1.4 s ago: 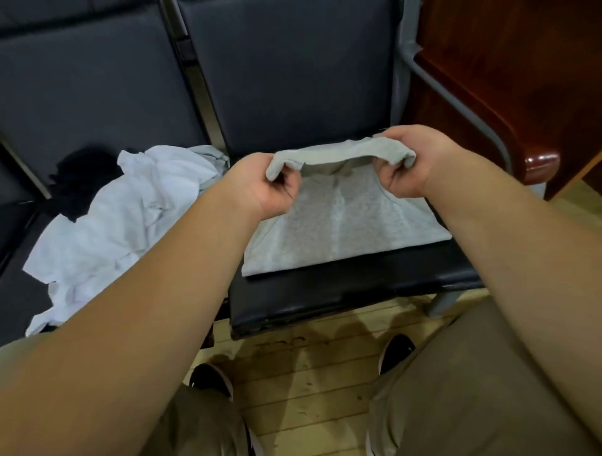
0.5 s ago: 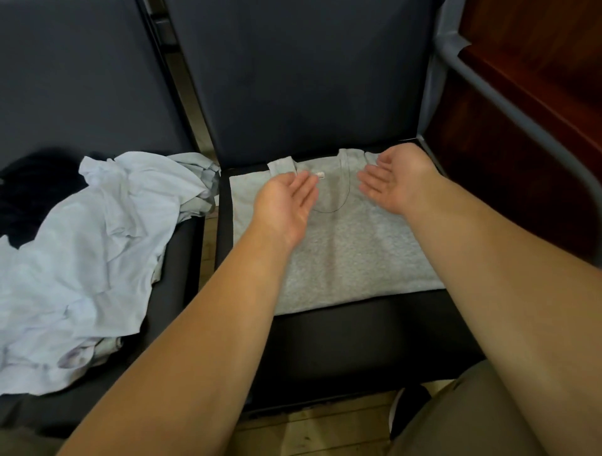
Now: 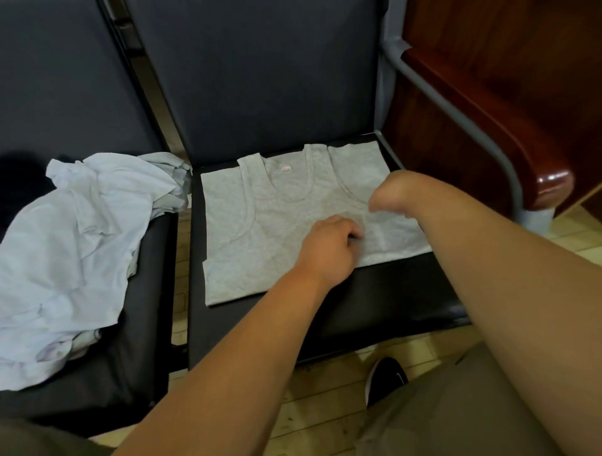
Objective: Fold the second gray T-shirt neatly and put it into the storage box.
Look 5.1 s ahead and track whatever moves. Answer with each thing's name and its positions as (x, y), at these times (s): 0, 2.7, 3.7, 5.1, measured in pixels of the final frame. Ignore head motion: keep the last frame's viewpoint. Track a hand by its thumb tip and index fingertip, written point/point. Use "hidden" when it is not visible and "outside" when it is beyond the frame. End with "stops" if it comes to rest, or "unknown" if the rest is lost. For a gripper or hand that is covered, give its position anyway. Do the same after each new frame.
gray sleeveless T-shirt: (306, 218) (286, 203) (279, 225) (262, 219)
left hand: (348, 245)/(360, 238) (209, 274)/(206, 278) (241, 253)/(235, 251) (307, 293)/(308, 269)
right hand: (375, 207)/(387, 198) (208, 184)/(212, 185) (233, 137)/(229, 140) (317, 169)/(335, 161)

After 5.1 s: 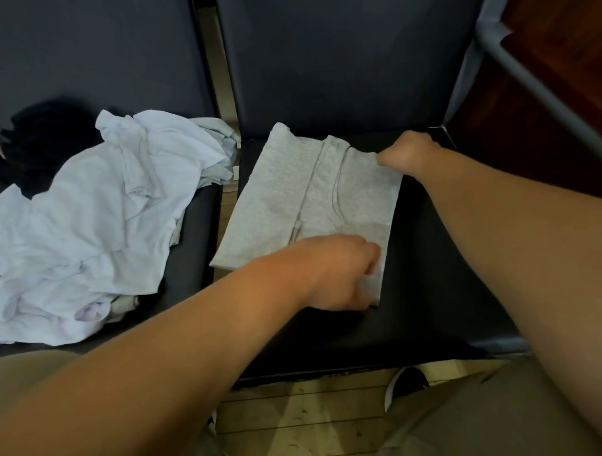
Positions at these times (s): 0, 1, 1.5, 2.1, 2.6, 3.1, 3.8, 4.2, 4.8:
gray sleeveless T-shirt: (315, 205) (294, 200) (286, 207) (285, 202) (295, 212) (320, 242) (312, 226) (311, 229) (310, 215)
left hand: (368, 296)/(369, 269) (280, 233)/(267, 248) (236, 261)/(219, 270) (250, 241)/(231, 237) (268, 277)/(255, 268) (287, 253)/(288, 274) (280, 206)/(278, 207) (269, 196)/(257, 206) (308, 210)/(283, 205)
right hand: (380, 159)/(399, 153) (325, 129)/(317, 119) (290, 131)/(293, 128) (313, 164)/(319, 164) (318, 268)/(321, 265) (360, 235)/(348, 249) (336, 202)/(333, 203) (329, 208)/(338, 208) (324, 209)/(331, 205)

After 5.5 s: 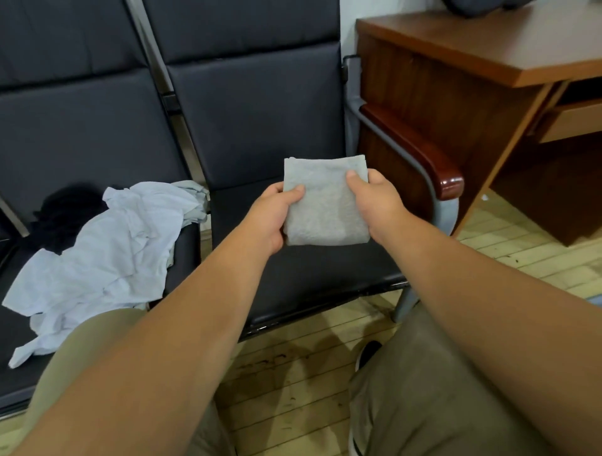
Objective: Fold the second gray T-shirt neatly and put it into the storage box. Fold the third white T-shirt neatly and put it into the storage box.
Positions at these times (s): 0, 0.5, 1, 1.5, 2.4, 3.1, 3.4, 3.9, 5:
gray sleeveless T-shirt: (325, 201) (453, 191) outside (532, 419) (532, 419) hidden hidden hidden hidden
left hand: (305, 190)/(300, 188) (445, 180)/(435, 178) outside (578, 335)/(552, 323) (572, 258)/(557, 259) (256, 192)/(260, 197) (164, 214)/(172, 216) (158, 293)/(146, 287) (129, 263)/(120, 246)
right hand: (351, 171)/(347, 176) (521, 161)/(507, 168) outside outside (580, 287)/(563, 286) (284, 177)/(281, 179) (201, 194)/(196, 197) (186, 248)/(187, 253) (173, 252)/(163, 257)

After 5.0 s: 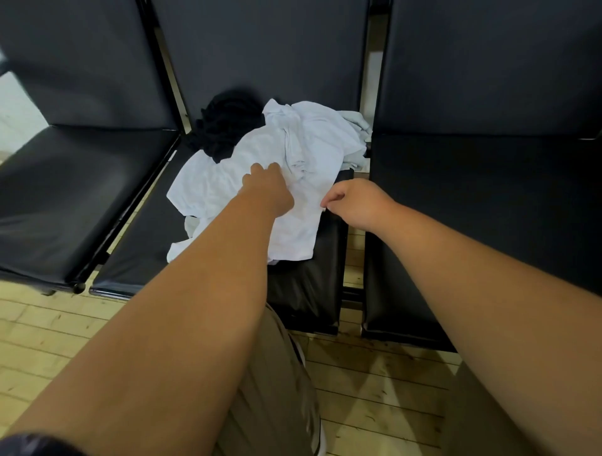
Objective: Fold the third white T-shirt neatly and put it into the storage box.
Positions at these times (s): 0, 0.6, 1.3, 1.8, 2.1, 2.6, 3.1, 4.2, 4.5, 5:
white sleeveless T-shirt: (290, 183) (288, 183) (288, 170) (323, 166) (410, 173) outside hidden hidden outside (541, 262)
left hand: (282, 200)/(275, 176) (289, 192)/(282, 165) (285, 101)/(295, 104) (282, 83)/(282, 101) (321, 106)/(322, 109) (383, 63)/(366, 104) unknown
right hand: (332, 204)/(320, 206) (336, 195)/(335, 203) (320, 166)/(347, 118) (384, 105)/(383, 104) (491, 73)/(484, 81) outside outside unknown

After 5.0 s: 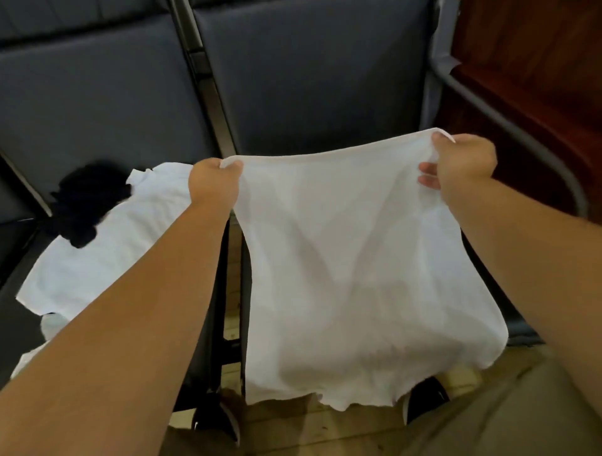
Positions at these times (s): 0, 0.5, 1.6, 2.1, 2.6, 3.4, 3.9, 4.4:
left hand: (232, 161)/(235, 172) (246, 192)/(244, 192) (306, 206)/(294, 186) (301, 198)/(287, 179) (313, 299)/(302, 254) (294, 355)/(277, 379) (339, 413)/(311, 381) (352, 400)/(334, 371)
right hand: (436, 133)/(439, 139) (421, 163)/(422, 148) (367, 193)/(382, 172) (369, 179)/(386, 166) (417, 256)/(419, 235) (491, 319)/(509, 345) (421, 399)/(442, 384) (407, 406)/(413, 374)

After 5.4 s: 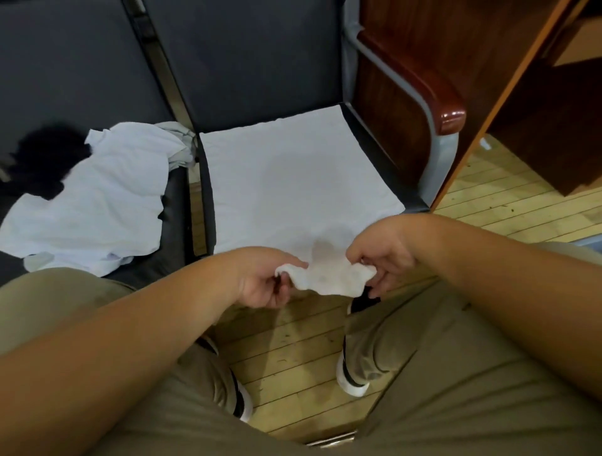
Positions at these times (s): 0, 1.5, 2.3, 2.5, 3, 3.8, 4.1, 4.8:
white sleeveless T-shirt: (296, 193) (284, 161) (284, 161) (284, 161) (284, 161) (274, 138) (270, 134) (260, 139)
left hand: (308, 270)/(309, 278) (234, 132)/(241, 141) (321, 178)/(329, 174) (320, 178)/(329, 173) (264, 170)/(263, 168) (223, 218)/(219, 206) (223, 213)/(223, 209) (227, 212)/(206, 217)
right hand: (352, 269)/(346, 274) (302, 126)/(296, 122) (346, 168)/(350, 157) (352, 161)/(354, 157) (333, 138)/(336, 144) (251, 190)/(256, 192) (251, 189)/(256, 192) (232, 162)/(236, 167)

